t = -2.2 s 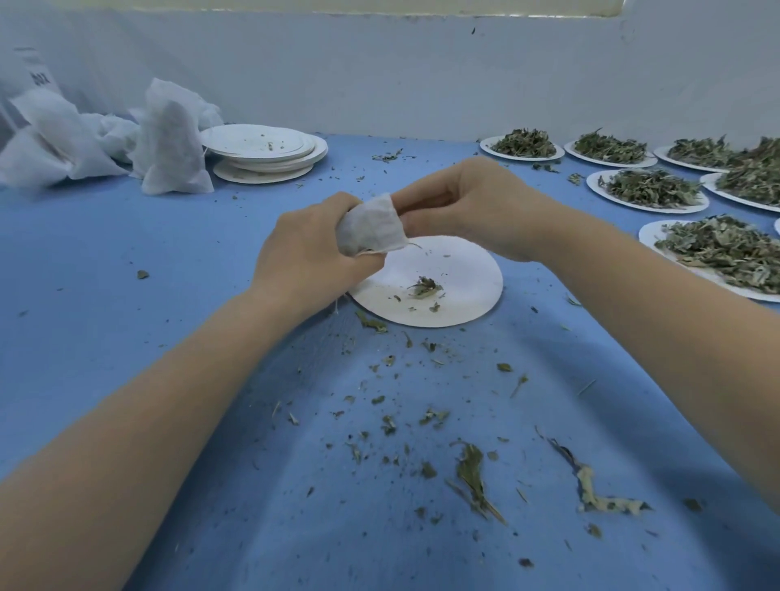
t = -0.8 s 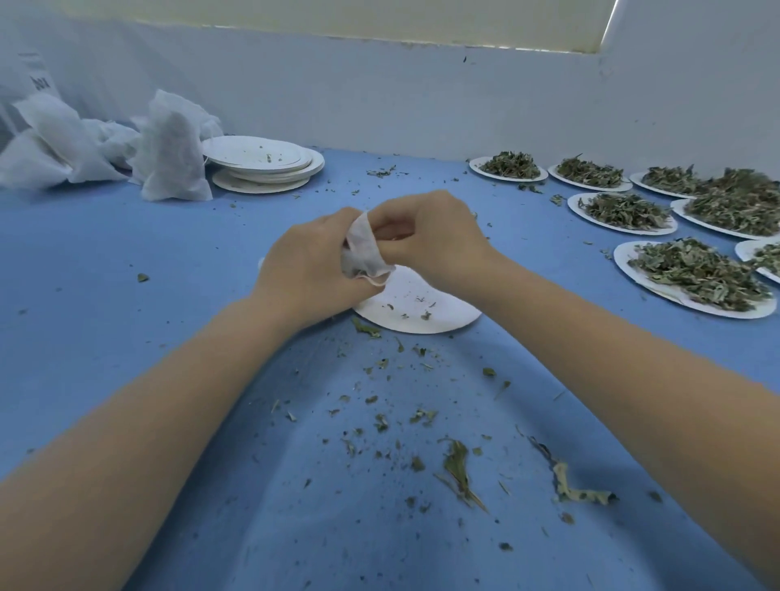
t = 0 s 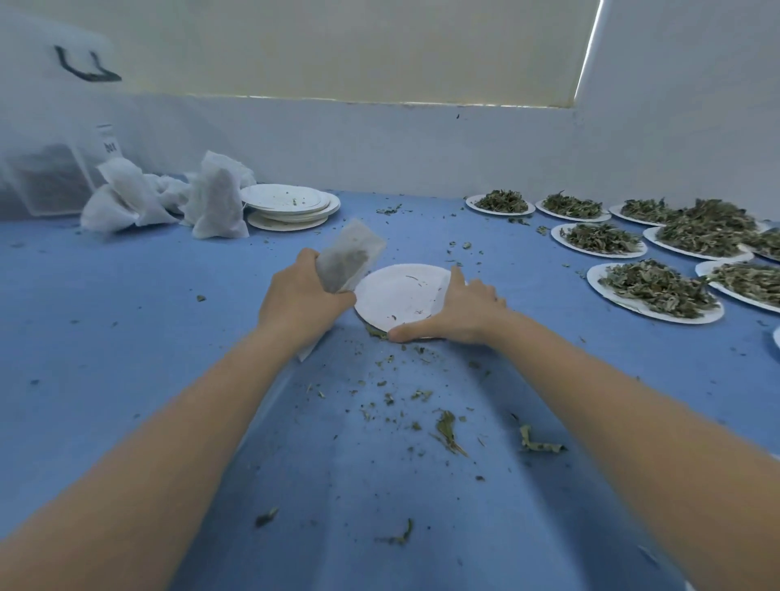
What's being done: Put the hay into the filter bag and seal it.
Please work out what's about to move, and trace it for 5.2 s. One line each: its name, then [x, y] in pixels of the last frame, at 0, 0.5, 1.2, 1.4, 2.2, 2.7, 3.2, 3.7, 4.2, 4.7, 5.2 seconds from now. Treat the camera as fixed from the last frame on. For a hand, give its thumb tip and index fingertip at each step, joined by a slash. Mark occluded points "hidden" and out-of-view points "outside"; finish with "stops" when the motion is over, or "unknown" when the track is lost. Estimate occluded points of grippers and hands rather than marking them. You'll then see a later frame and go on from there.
filled white filter bag: [336, 271] [248, 189] [208, 180] [210, 190] stops
white paper plate: [406, 299] [327, 210] [278, 196] stops
white paper plate: [654, 294] [654, 294] [654, 294] [654, 294] [654, 294] [647, 290] [632, 288] [452, 291] [427, 300] [425, 310] [425, 310]
pile of dried hay leaves: [658, 285] [658, 285] [658, 285] [658, 285] [658, 285] [654, 282] [643, 280] [460, 278] [444, 290] [441, 306] [441, 306]
left hand: [352, 291]/[327, 271] [271, 202]/[240, 200] [227, 199]/[195, 195] [228, 197]/[185, 189] [579, 281]/[559, 248] [692, 315]/[596, 251] [687, 316]/[587, 251] [490, 321]/[401, 260] [461, 311]/[397, 245] outside outside
right hand: [385, 333]/[450, 266] [302, 224]/[366, 201] [250, 194]/[309, 174] [251, 191]/[297, 168] [590, 260]/[591, 233] [674, 301]/[712, 297] [654, 309]/[701, 286] [467, 312]/[508, 275] [466, 300]/[487, 277] outside outside

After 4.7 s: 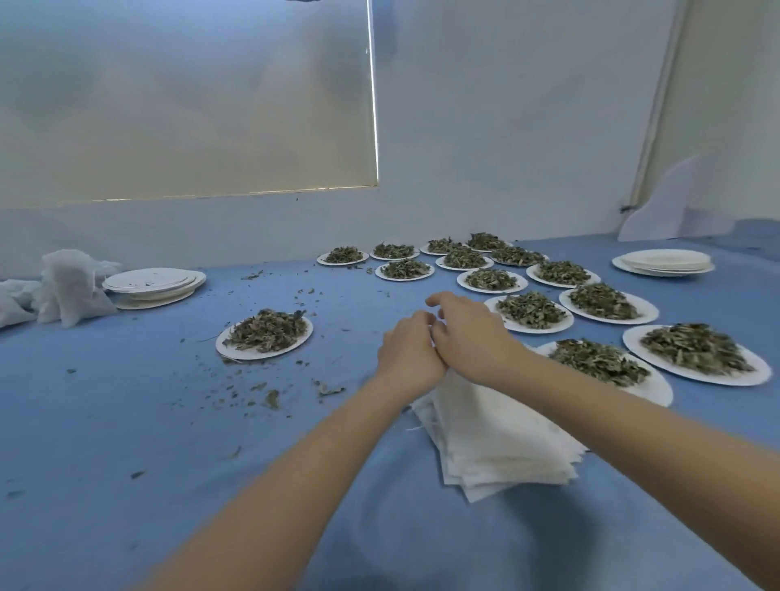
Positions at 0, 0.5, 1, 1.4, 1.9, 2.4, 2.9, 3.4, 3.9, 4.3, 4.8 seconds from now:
white drawstring filter bag: [497, 420] [492, 399] [427, 358] [345, 313] [288, 277] [239, 270] [245, 285] [217, 328] [226, 335] [223, 333] [232, 330]
left hand: [439, 346]/[435, 324] [474, 351]/[474, 350] [445, 273]/[441, 274] [363, 249]/[361, 246] [307, 222]/[312, 219] [276, 272]/[260, 215] [232, 306]/[240, 253] [211, 332]/[214, 296] [216, 340]/[227, 306] [212, 339]/[221, 308] [234, 336]/[232, 304]
right hand: [432, 316]/[426, 292] [493, 372]/[491, 334] [437, 293]/[441, 288] [370, 272]/[374, 264] [291, 245]/[304, 265] [262, 251]/[230, 256] [260, 206]/[218, 263] [264, 298]/[273, 297] [260, 320]/[263, 315] [262, 298]/[259, 297] [241, 315]/[230, 304]

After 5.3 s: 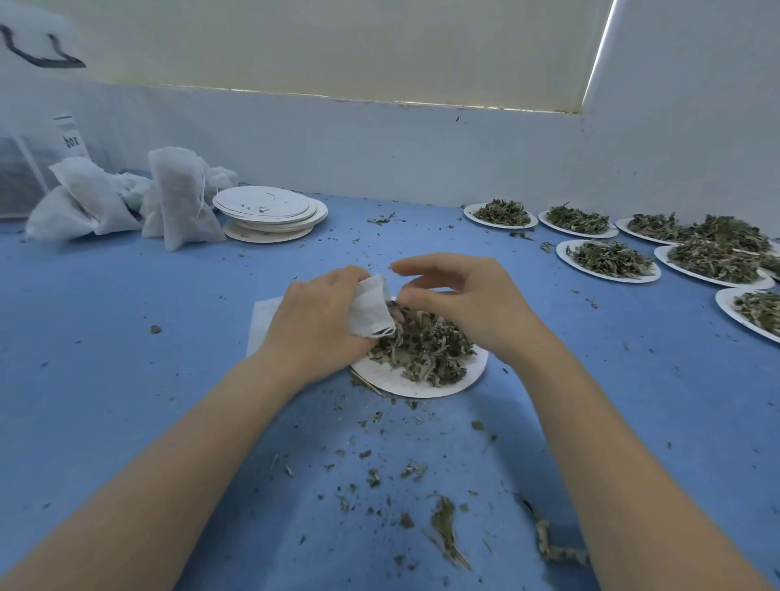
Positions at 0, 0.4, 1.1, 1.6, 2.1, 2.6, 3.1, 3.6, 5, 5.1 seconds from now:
white drawstring filter bag: [357, 310] [356, 315] [364, 311] [365, 307] [361, 313] [357, 314] [363, 314] [367, 312] [376, 312] [374, 307]
left hand: [380, 323]/[367, 276] [374, 330]/[366, 282] [367, 329]/[366, 275] [375, 320]/[360, 276] [365, 329]/[364, 278] [370, 336]/[359, 278] [374, 336]/[366, 280] [379, 326]/[366, 274] [390, 326]/[383, 275] [390, 320]/[381, 271]
right hand: [396, 295]/[391, 268] [384, 346]/[386, 302] [379, 314]/[359, 291] [377, 293]/[366, 280] [400, 349]/[405, 311] [414, 311]/[411, 295] [399, 296]/[386, 283] [384, 304]/[384, 270] [389, 301]/[371, 300] [390, 300]/[385, 323]

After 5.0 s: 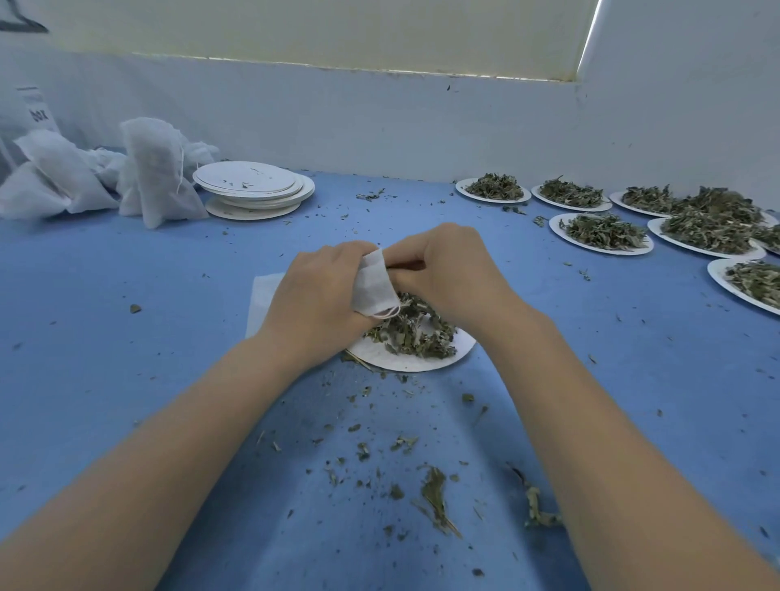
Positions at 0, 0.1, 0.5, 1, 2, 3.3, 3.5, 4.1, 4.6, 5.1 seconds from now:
pile of dried hay leaves: [413, 325] [411, 329] [409, 329] [417, 330] [393, 316] [413, 321] [413, 325] [409, 321] [410, 317] [400, 310]
white drawstring filter bag: [364, 286] [363, 281] [359, 273] [365, 281] [344, 266] [361, 285] [359, 280] [352, 274] stops
left hand: [379, 300]/[371, 248] [379, 294]/[369, 244] [384, 289]/[363, 277] [386, 314]/[387, 249] [350, 282]/[339, 239] [375, 304]/[363, 255] [382, 296]/[363, 247] [381, 286]/[356, 246] [377, 290]/[351, 250] [364, 293]/[343, 249]
right hand: [377, 274]/[358, 272] [378, 272]/[373, 296] [395, 274]/[386, 290] [386, 291]/[360, 285] [389, 328]/[380, 301] [381, 276]/[367, 271] [365, 274]/[342, 263] [378, 269]/[340, 264] [377, 255]/[370, 245] [381, 323]/[395, 305]

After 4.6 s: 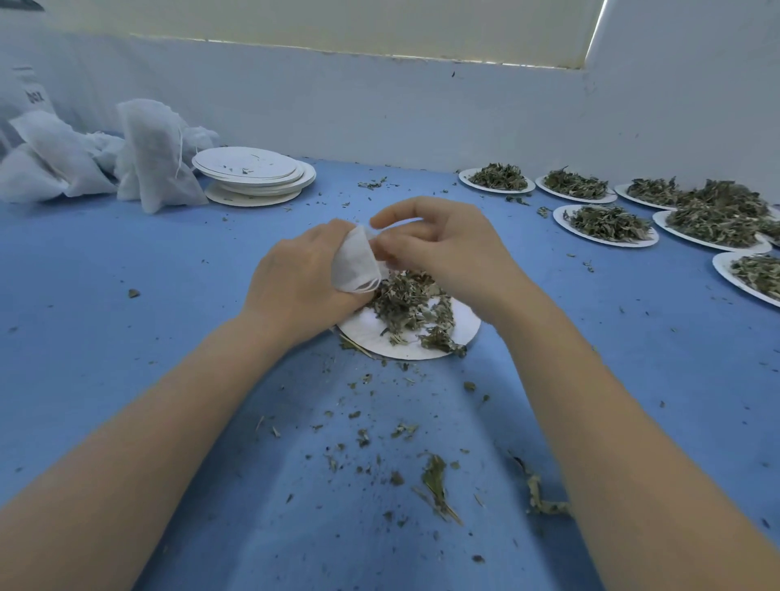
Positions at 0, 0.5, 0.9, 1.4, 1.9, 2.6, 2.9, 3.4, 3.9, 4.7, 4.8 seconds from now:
pile of dried hay leaves: [412, 305] [402, 298] [411, 286] [418, 303] [416, 306] [428, 318] [429, 327] [413, 295] [407, 292] stops
white drawstring filter bag: [351, 263] [348, 263] [345, 264] [366, 276] [358, 269] [373, 266] [379, 276] [358, 254] [354, 253] stops
left hand: [379, 277]/[353, 236] [366, 280]/[344, 236] [360, 282]/[340, 236] [394, 292]/[369, 250] [382, 285]/[364, 237] [397, 283]/[374, 223] [386, 294]/[381, 240] [365, 274]/[356, 218] [354, 276]/[347, 220] [349, 277]/[342, 226] [348, 277]/[341, 226]
right hand: [380, 241]/[373, 230] [382, 311]/[396, 293] [413, 261]/[406, 249] [383, 271]/[368, 261] [389, 249]/[375, 253] [379, 277]/[359, 254] [373, 290]/[378, 298] [427, 327]/[423, 288] [409, 307]/[418, 278] [394, 321]/[406, 291] [386, 321]/[414, 279]

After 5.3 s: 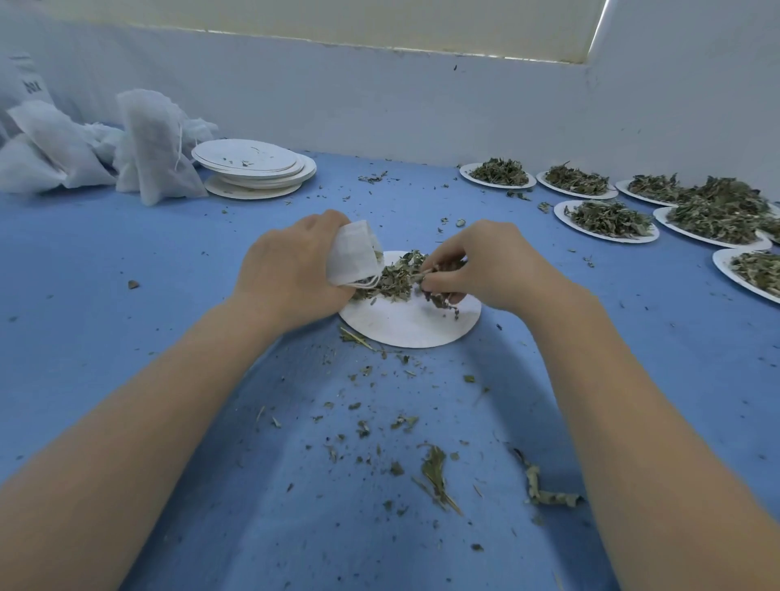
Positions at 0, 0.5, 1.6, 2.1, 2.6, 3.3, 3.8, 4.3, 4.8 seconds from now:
pile of dried hay leaves: [408, 278] [417, 271] [409, 277] [412, 283] [412, 282] [394, 279] [392, 287] [407, 292] [411, 249]
white drawstring filter bag: [350, 256] [369, 263] [368, 252] [383, 254] [387, 255] [342, 239] [329, 241] [333, 244] [344, 247]
left hand: [350, 275]/[342, 225] [375, 286]/[360, 235] [385, 270]/[364, 228] [394, 269]/[374, 221] [391, 260]/[390, 203] [341, 264]/[341, 210] [343, 267]/[329, 216] [345, 271]/[333, 219] [347, 272]/[343, 217]
right hand: [424, 279]/[422, 279] [388, 255]/[377, 245] [390, 258]/[365, 254] [380, 261]/[369, 262] [380, 259]/[375, 259] [445, 258]/[394, 261] [386, 295]/[379, 274] [419, 320]/[397, 276] [426, 244]/[419, 245]

